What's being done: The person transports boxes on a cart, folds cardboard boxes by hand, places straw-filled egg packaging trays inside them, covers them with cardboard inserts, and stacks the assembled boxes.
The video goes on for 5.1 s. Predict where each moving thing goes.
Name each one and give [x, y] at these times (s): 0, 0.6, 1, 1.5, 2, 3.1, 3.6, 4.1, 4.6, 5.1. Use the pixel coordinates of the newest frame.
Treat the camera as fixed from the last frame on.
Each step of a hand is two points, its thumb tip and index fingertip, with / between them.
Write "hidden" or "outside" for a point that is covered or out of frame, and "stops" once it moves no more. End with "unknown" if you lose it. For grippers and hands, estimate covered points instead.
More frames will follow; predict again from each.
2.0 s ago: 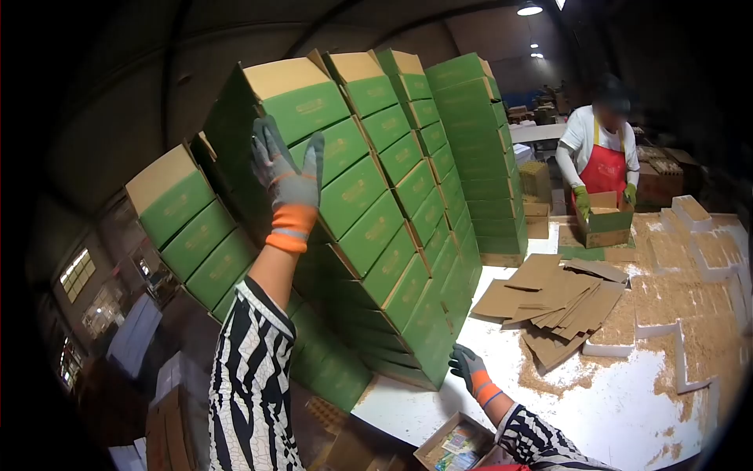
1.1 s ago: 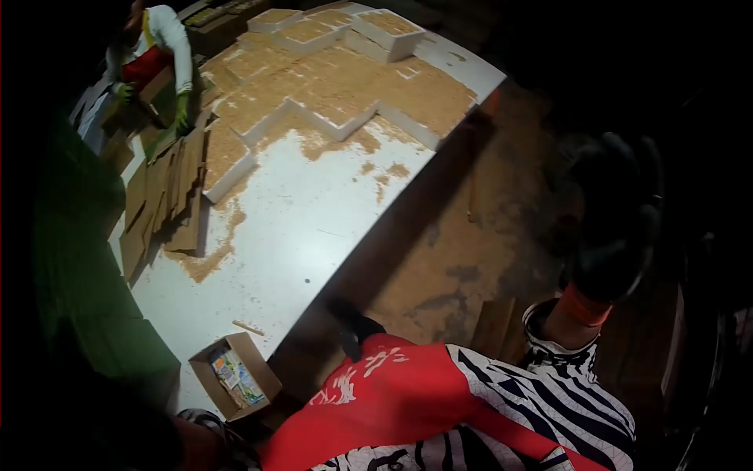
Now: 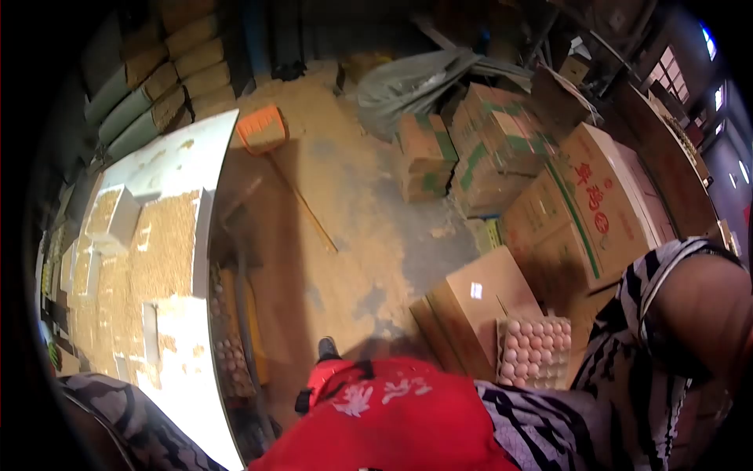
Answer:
bundle of flattened green-and-brown cartons: hidden [569, 105] [569, 105] [569, 105] [563, 113] [528, 116] [485, 183] [369, 317] [258, 440] [225, 448]
pink plastic strap: hidden hidden hidden [574, 75] [573, 84] [547, 75] [498, 109] [345, 285] [212, 432] [193, 458]
left hand: [186, 293]/[182, 262] [245, 51]/[250, 40] [405, 81]/[405, 84] [470, 80]/[470, 86] [531, 73]/[532, 78] [547, 120]/[545, 125] [460, 178]/[460, 189] [404, 322]/[405, 324] [321, 411]/[327, 412] [295, 387]/[297, 394]

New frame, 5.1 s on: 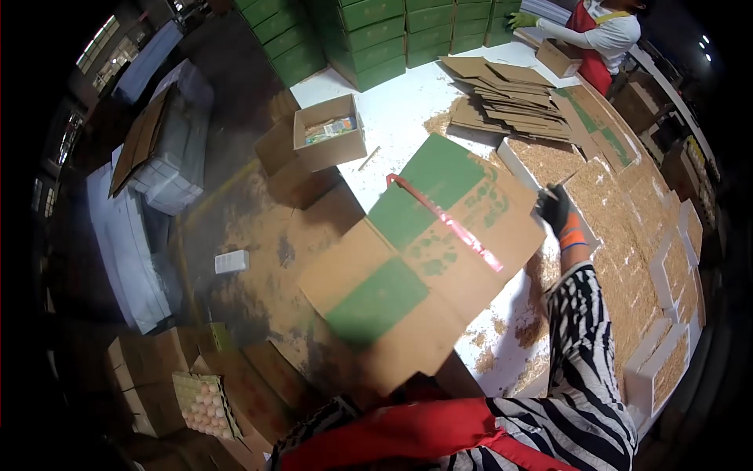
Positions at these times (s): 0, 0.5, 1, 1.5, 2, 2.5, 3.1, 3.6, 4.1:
bundle of flattened green-and-brown cartons: [421, 253] [456, 208] [393, 190] [451, 207] [501, 201] [497, 196] [458, 197] outside outside
pink plastic strap: [447, 220] [462, 191] [263, 203] hidden hidden hidden hidden hidden hidden
green-and-brown carton: hidden hidden hidden hidden hidden hidden [449, 232] [469, 179] [399, 195]
left hand: [368, 377]/[366, 367] [382, 220]/[363, 184] [219, 203]/[223, 204] [307, 200]/[314, 199] [492, 144]/[490, 122] [462, 147]/[468, 160] [384, 147]/[390, 158] [364, 32]/outside [364, 120]/[398, 135]
right hand: [554, 185]/[539, 185] [496, 260]/[507, 234] [471, 267]/[479, 249] [509, 345]/[549, 360] [481, 325]/[512, 347] [482, 315]/[499, 321] [540, 317]/[531, 315] [566, 301]/[581, 284] [395, 202]/[491, 137]

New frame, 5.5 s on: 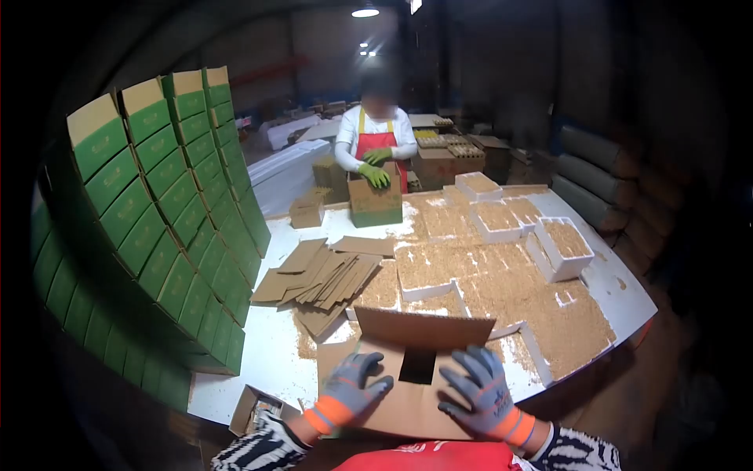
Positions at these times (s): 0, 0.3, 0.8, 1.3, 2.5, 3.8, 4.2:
green-and-brown carton: [418, 377] [406, 392] [397, 360] [379, 396] [393, 382] stops
white foam tray filled with straw: [555, 341] [555, 341] [555, 341] [555, 341] [408, 359] [393, 380] [393, 380]
bunch of brown cardboard inserts: hidden hidden hidden hidden hidden [335, 290] [434, 298]
left hand: [390, 381]/[379, 360] [365, 366]/[316, 332] [277, 361]/[302, 344] [302, 371]/[311, 370] [322, 355]/[331, 349] [324, 370]/[313, 356] [325, 358]/[318, 348]
right hand: [450, 399]/[454, 360] [438, 416]/[435, 385] [481, 351]/[471, 341] [563, 359]/[580, 355] [459, 337]/[452, 314] [350, 280]/[336, 277] [457, 298]/[443, 288]

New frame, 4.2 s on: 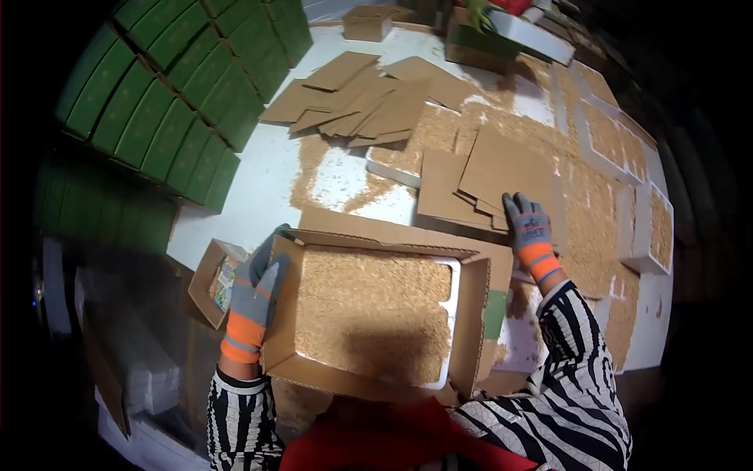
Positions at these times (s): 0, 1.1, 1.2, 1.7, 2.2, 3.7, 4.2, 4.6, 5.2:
green-and-brown carton: [376, 316] [376, 306] [376, 306] [376, 306] [377, 311] [253, 174] [257, 199] [229, 182] [240, 215]
brown cardboard insert: [508, 171] [544, 172] [540, 172] [558, 197] [357, 334] [236, 173] [242, 196] [222, 177] [236, 203]
small cardboard box of leaflets: [220, 283] [220, 283] [220, 283] [220, 283] [220, 283] [208, 281] [206, 265] [209, 272] [209, 272]
left hand: [281, 263]/[280, 236] [225, 268]/[225, 271] [221, 269]/[223, 274] [188, 271]/[187, 262] [285, 313]/[252, 262] [212, 295]/[186, 270] [219, 290]/[214, 281] [234, 300]/[221, 279] [327, 289]/[304, 254]
right hand: [519, 218]/[509, 193] [589, 236]/[595, 230] [592, 242]/[598, 235] [604, 325]/[629, 307] [428, 386]/[432, 352] [266, 197]/[298, 181] [272, 200]/[308, 188] [254, 183]/[272, 183] [500, 325]/[532, 322]

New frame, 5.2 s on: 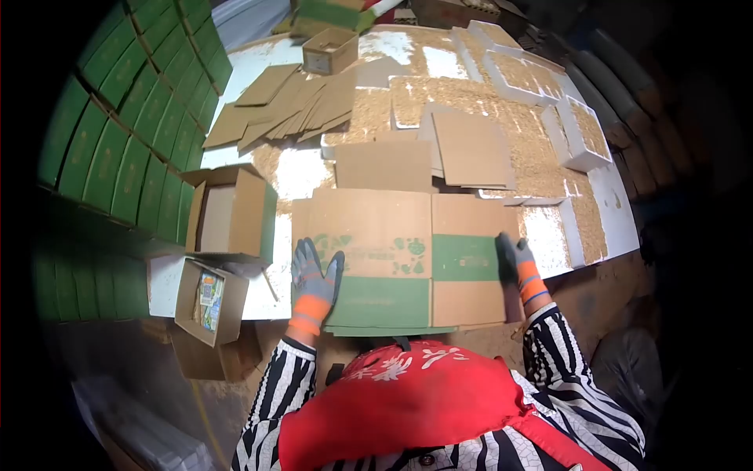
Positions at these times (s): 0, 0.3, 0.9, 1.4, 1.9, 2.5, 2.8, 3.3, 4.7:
green-and-brown carton: [409, 259] [425, 234] [403, 263] [447, 232] [438, 237] [425, 250] [436, 264] [469, 207] [394, 245]
white foam tray filled with straw: [585, 230] [585, 230] [585, 230] [585, 230] [585, 230] [585, 230] [585, 230] [585, 230] [564, 188]
left hand: [334, 259]/[300, 237] [309, 242]/[289, 228] [306, 258]/[280, 249] [350, 238]/[357, 203] [347, 191]/[349, 156] [405, 207]/[408, 235] [391, 268]/[364, 216] [305, 328]/[306, 217] [313, 217]/[310, 210]
right hand: [491, 238]/[515, 229] [528, 200]/[533, 182] [468, 234]/[485, 210] [583, 201]/[576, 186] [517, 339]/[536, 317] [493, 286]/[485, 256] [503, 250]/[524, 183] [573, 204]/[543, 196] [627, 233]/[613, 218]

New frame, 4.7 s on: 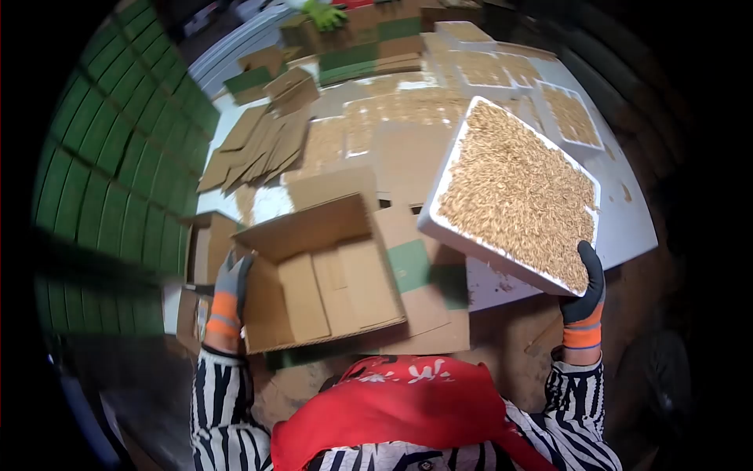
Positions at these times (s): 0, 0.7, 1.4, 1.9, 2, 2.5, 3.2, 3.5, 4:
green-and-brown carton: [320, 277] [321, 289] [327, 278] [327, 278] [327, 278] [327, 278] [330, 278] [326, 277] [349, 285]
white foam tray filled with straw: [515, 194] [315, 280] [329, 282] [329, 282] [329, 282] [329, 282] hidden hidden hidden
brown cardboard insert: [412, 162] [412, 162] [419, 151] [415, 149] [422, 145] [373, 122] [313, 281] [309, 291] [341, 286]
left hand: [246, 257]/[248, 251] [224, 262]/[242, 252] [185, 322]/[182, 319] [204, 316]/[200, 318] [201, 318]/[200, 321] [192, 299]/[186, 282] [255, 305]/[233, 279] [246, 303]/[229, 274] [290, 303]/[272, 284]
right hand: [588, 247]/[571, 227] [333, 291]/[352, 246] [437, 193]/[426, 167] [442, 178]/[434, 173] [453, 159]/[448, 146] [426, 136]/[448, 102] [319, 329]/[277, 304] [318, 318]/[280, 296] [375, 281]/[384, 248]

